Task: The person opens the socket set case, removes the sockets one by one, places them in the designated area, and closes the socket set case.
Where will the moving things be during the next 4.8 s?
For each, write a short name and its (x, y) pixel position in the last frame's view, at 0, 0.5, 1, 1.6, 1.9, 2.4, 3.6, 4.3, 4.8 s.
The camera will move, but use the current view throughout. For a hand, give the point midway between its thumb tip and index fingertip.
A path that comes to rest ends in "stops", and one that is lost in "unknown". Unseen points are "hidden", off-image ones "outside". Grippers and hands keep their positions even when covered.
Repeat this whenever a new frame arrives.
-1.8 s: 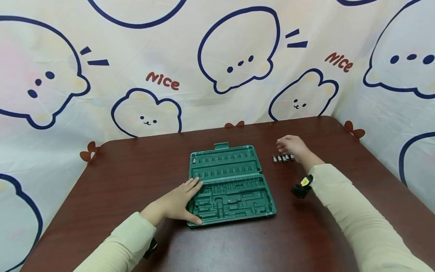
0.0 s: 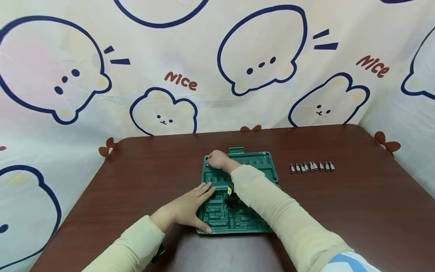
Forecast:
small silver metal socket: (207, 162) (207, 163) (205, 158) (236, 144) (272, 146) (324, 156) (339, 166) stops
right hand: (205, 162) (203, 158) (202, 156) (232, 139) (267, 141) (319, 149) (332, 163) (333, 156) (285, 148)

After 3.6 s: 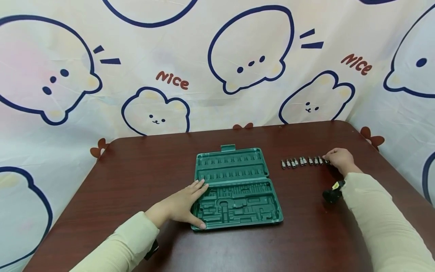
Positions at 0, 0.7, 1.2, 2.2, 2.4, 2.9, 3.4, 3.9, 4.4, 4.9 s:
green plastic socket set case: (235, 188) (235, 188) (235, 188) (233, 186) (233, 186) (234, 188) (235, 195) (236, 204) stops
left hand: (204, 204) (204, 204) (203, 204) (203, 205) (203, 205) (197, 177) (195, 170) (209, 213) (234, 222) (237, 220)
right hand: (321, 158) (321, 151) (276, 144) (252, 144) (252, 143) (257, 150) (259, 163) (261, 205) (260, 211) (260, 211)

